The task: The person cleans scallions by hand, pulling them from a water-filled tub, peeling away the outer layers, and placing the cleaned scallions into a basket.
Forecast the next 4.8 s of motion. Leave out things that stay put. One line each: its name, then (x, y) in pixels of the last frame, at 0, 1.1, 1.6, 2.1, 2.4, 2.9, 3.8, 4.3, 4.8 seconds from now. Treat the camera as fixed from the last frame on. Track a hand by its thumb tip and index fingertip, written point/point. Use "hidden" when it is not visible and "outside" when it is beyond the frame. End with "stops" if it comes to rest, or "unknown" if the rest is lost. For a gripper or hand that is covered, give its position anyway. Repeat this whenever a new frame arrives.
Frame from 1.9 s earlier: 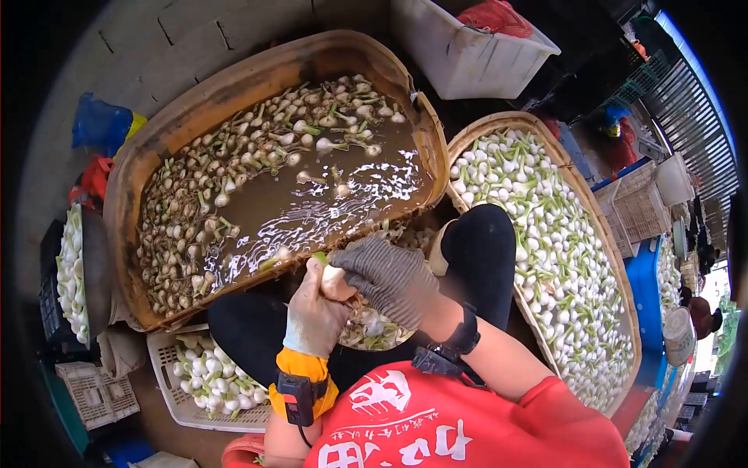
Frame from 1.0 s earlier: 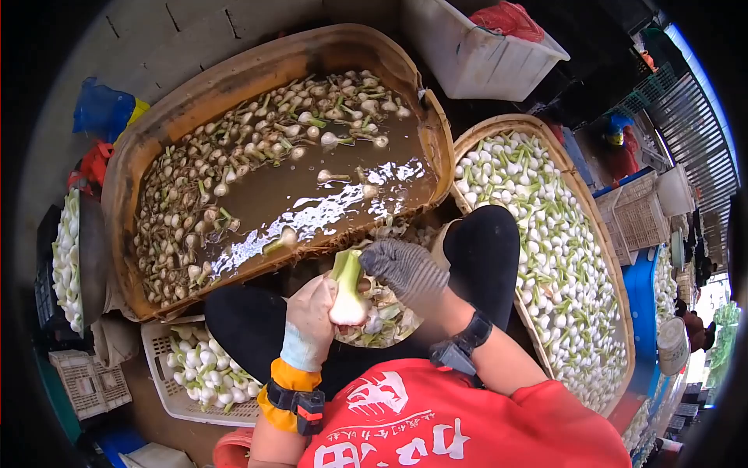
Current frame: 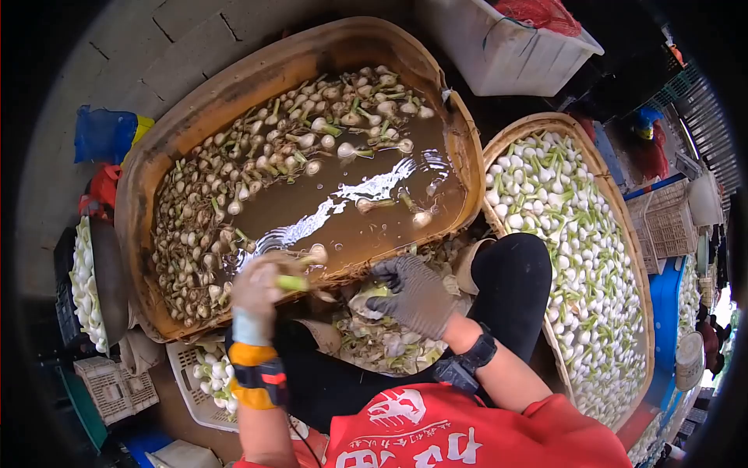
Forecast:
white bulb with green stalk: (314, 255) (351, 274) (361, 285) (352, 336) (378, 351) (425, 314) hidden hidden hidden
white bulb with green stalk: (348, 151) (348, 151) (348, 151) (348, 151) (348, 151) (348, 151) (348, 151) (366, 187) (369, 263)
left hand: (264, 269)/(275, 265) (341, 242)/(357, 248) (352, 291)/(346, 266) (344, 349)/(368, 333) (373, 350)/(376, 339) (331, 329)/(330, 311) (264, 248)/(260, 237) (364, 191)/(368, 191) (342, 238)/(375, 247)
right hand: (372, 304)/(380, 272) (383, 271)/(380, 251) (377, 305)/(381, 281) (413, 244)/(418, 232) (366, 341)/(389, 319) (442, 320)/(440, 305) (378, 299)/(392, 289) (389, 274)/(398, 274) (389, 269)/(387, 244)

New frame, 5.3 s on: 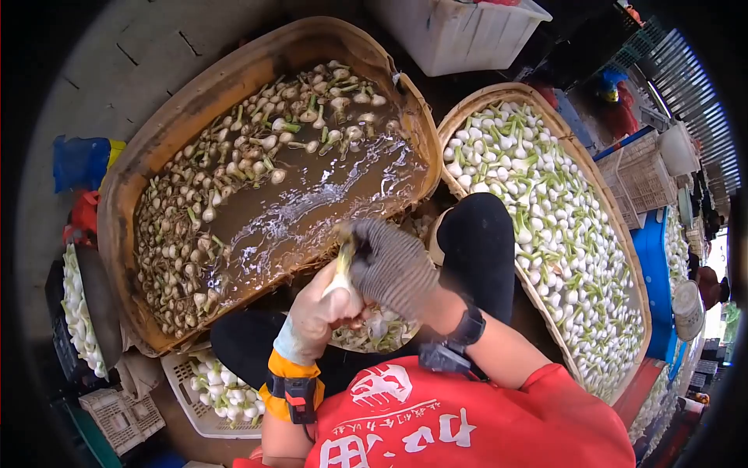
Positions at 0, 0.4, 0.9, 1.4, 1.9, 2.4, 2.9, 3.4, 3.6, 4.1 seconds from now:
white bulb with green stalk: (341, 290) (331, 316) (349, 329) (359, 282) (329, 299) (289, 318) (321, 295) (378, 215) (511, 144) hidden
white bulb with green stalk: (278, 175) (278, 175) (278, 175) (278, 175) (278, 175) (278, 175) (278, 175) (278, 175) (278, 175) (272, 198)
left hand: (336, 282)/(356, 265) (320, 305)/(344, 279) (333, 308)/(337, 296) (271, 268)/(290, 267) (320, 290)/(324, 276) (265, 316)/(286, 272) (338, 309)/(329, 265) (364, 275)/(357, 252) (367, 316)/(369, 298) (271, 196)/(253, 204)
right hand: (356, 250)/(352, 225) (370, 249)/(368, 225) (330, 307)/(348, 285) (372, 281)/(367, 257) (350, 301)/(348, 283) (356, 299)/(353, 296) (345, 280)/(349, 258) (407, 219)/(419, 207) (512, 178)/(524, 168) (332, 264)/(337, 263)

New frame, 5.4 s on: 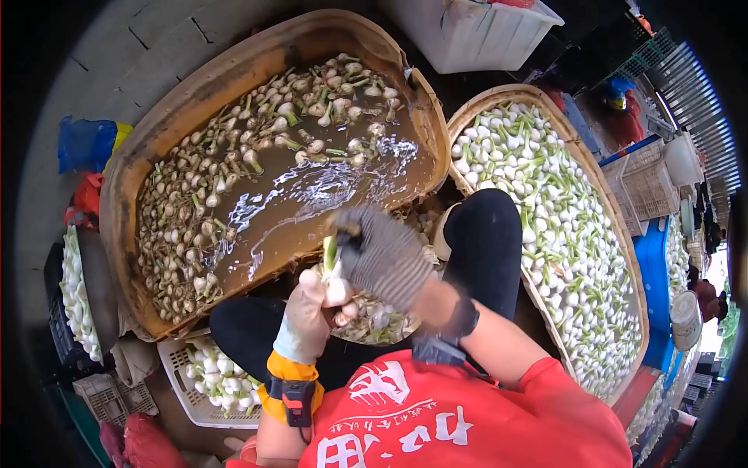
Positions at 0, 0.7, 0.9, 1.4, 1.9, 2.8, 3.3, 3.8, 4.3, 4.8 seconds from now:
white bulb with green stalk: (335, 283) (351, 323) (358, 340) (330, 298) (326, 305) (295, 296) (327, 335) (305, 308) (515, 181) hidden
left hand: (324, 275)/(344, 271) (327, 298)/(345, 297) (294, 284)/(314, 286) (336, 309)/(316, 274) (296, 296)/(340, 277) (303, 310)/(283, 267) (305, 347)/(334, 292) (278, 291)/(297, 246) (349, 286)/(354, 270) (374, 175)/(388, 164)
right hand: (343, 243)/(339, 219) (330, 305)/(350, 279) (348, 340)/(344, 321) (364, 302)/(358, 292) (358, 286)/(354, 296) (326, 309)/(327, 269) (377, 237)/(383, 218) (361, 265)/(368, 255) (513, 204)/(473, 173) (415, 190)/(401, 188)

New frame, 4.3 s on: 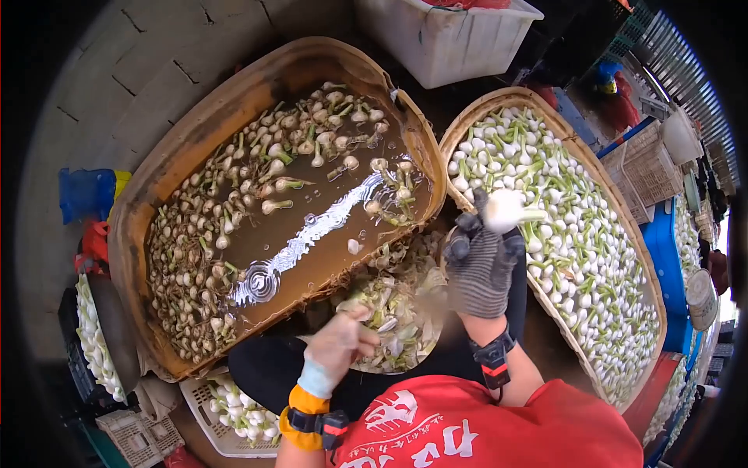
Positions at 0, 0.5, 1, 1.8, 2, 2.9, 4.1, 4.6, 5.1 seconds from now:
white bulb with green stalk: (374, 208) (382, 203) (359, 240) (350, 342) (357, 363) (365, 374) (334, 319) hidden hidden
white bulb with green stalk: hidden hidden hidden hidden hidden (357, 185) (357, 185) (357, 185) (382, 205)
left hand: (355, 328)/(360, 309) (371, 207)/(384, 194) (335, 224)/(373, 234) (325, 329)/(360, 334) (330, 349)/(377, 339) (358, 359)/(368, 340) (325, 323)/(335, 311) (360, 221)/(362, 220) (381, 225)/(384, 220)
right hand: (506, 237)/(465, 205) (410, 226)/(397, 223) (391, 247)/(393, 225) (360, 345)/(352, 313) (398, 240)/(399, 217) (348, 369)/(357, 340) (346, 347)/(332, 319) (386, 261)/(385, 241) (391, 242)/(404, 218)

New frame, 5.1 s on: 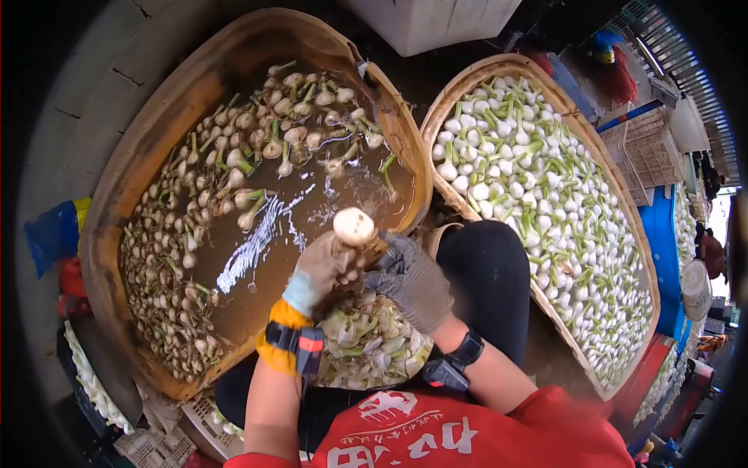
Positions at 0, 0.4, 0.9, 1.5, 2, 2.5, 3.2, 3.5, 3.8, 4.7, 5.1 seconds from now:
white bulb with green stalk: (353, 226) (321, 366) (310, 423) (330, 452) (347, 424) (540, 221) hidden hidden hidden hidden hidden
white bulb with green stalk: (248, 219) (248, 219) (248, 219) (248, 219) (248, 219) (248, 219) (291, 232) (285, 299) (307, 371) (330, 452) (322, 454)
left hand: (353, 251)/(357, 241) (314, 371)/(313, 343) (296, 413)/(317, 404) (316, 445)/(341, 428) (323, 388)/(334, 375) (345, 375)/(342, 357) (295, 237)/(293, 230) (260, 280)/(287, 259) (279, 363)/(309, 361) (327, 448)/(334, 423) (304, 453)/(327, 424)
right hand: (367, 281)/(381, 244) (329, 385)/(319, 341) (329, 426)/(306, 408) (351, 373)/(347, 352) (332, 423)/(343, 403) (402, 337)/(419, 320) (347, 313)/(350, 299) (342, 319)/(338, 300) (327, 380)/(312, 360) (336, 424)/(323, 400) (342, 364)/(335, 345)

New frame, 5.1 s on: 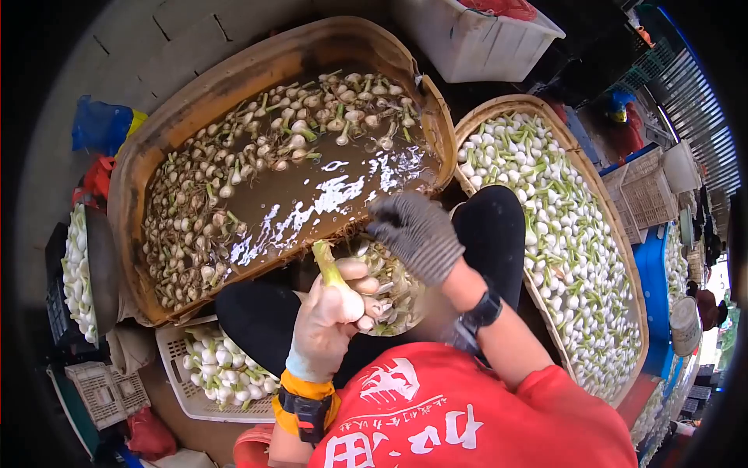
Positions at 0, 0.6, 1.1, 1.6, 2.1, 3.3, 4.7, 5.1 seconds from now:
white bulb with green stalk: (344, 296) (357, 298) (348, 277) (308, 282) (365, 210) hidden hidden hidden
white bulb with green stalk: (299, 154) (299, 154) (299, 154) (299, 154) (299, 154) (325, 191) (359, 297) (353, 286)
left hand: (328, 286)/(356, 269) (333, 283)/(344, 268) (334, 285)/(326, 259) (282, 268)/(329, 252) (325, 244)/(344, 242) (302, 180)/(325, 179) (340, 274)/(369, 277) (338, 272)/(343, 258)
right hand: (385, 219)/(383, 203) (360, 293)/(371, 262) (364, 284)/(374, 269) (395, 219)/(400, 220) (388, 238)/(388, 208) (368, 227)/(368, 211) (365, 258)/(359, 246) (359, 301)/(366, 282)

